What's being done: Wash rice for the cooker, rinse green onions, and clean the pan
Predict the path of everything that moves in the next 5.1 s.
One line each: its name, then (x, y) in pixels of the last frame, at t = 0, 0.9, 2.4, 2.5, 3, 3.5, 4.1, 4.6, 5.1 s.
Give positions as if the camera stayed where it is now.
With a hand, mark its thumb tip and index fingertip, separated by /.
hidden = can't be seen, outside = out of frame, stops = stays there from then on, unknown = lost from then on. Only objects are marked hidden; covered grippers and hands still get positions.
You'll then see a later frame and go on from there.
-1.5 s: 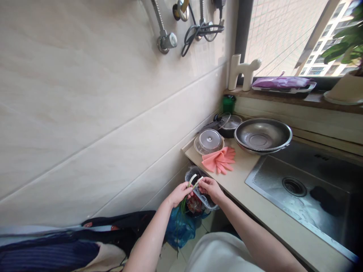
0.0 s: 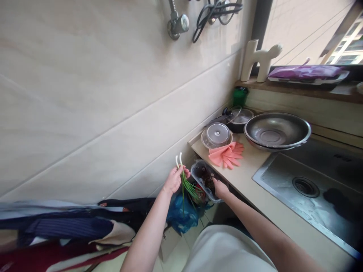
bunch of green onions: (185, 180) (171, 173) (262, 148) (292, 143) outside outside outside outside outside
left hand: (184, 166)/(184, 167) (158, 160)/(158, 160) (263, 125)/(261, 124) (296, 119)/(293, 117) outside outside unknown
right hand: (215, 189)/(211, 182) (218, 189)/(215, 189) outside outside outside outside unknown

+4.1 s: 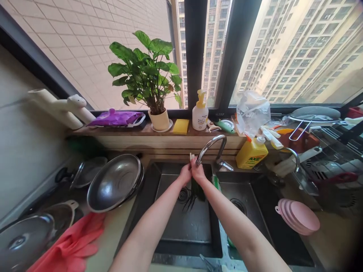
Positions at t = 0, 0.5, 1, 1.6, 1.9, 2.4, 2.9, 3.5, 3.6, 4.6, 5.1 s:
bunch of green onions: (200, 181) (201, 183) (197, 180) (189, 182) (180, 177) (206, 228) (212, 241) (199, 203) (198, 201) (225, 203) (226, 211)
white-handled kitchen scissors: (216, 267) (216, 267) (216, 267) (216, 267) (216, 267) (222, 259) (219, 257) (241, 218) (242, 214) (237, 224) (254, 236)

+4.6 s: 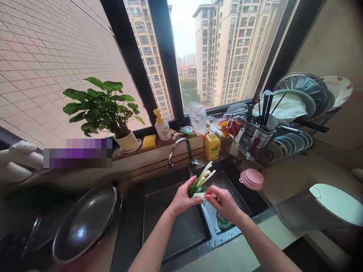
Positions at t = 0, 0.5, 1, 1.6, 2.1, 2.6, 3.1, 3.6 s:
bunch of green onions: (194, 187) (192, 190) (193, 194) (195, 185) (165, 178) (150, 191) (154, 198) (157, 200)
white-handled kitchen scissors: (200, 194) (205, 192) (205, 192) (206, 197) (249, 142) (243, 141) stops
left hand: (204, 203)/(199, 177) (204, 202)/(202, 186) (206, 201)/(205, 191) (206, 187)/(203, 185) (171, 181)/(169, 178) (145, 181)/(145, 182) (146, 190)/(144, 191) (150, 192)/(150, 192)
right hand: (205, 196)/(208, 200) (202, 199)/(204, 183) (204, 199)/(205, 190) (204, 205)/(202, 188) (243, 144)/(246, 142) unknown

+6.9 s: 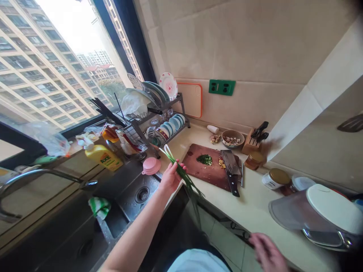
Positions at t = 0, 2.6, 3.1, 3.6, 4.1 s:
bunch of green onions: (181, 172) outside outside outside hidden
left hand: (179, 161)/(178, 161) outside outside unknown
right hand: (256, 239)/(254, 238) outside unknown

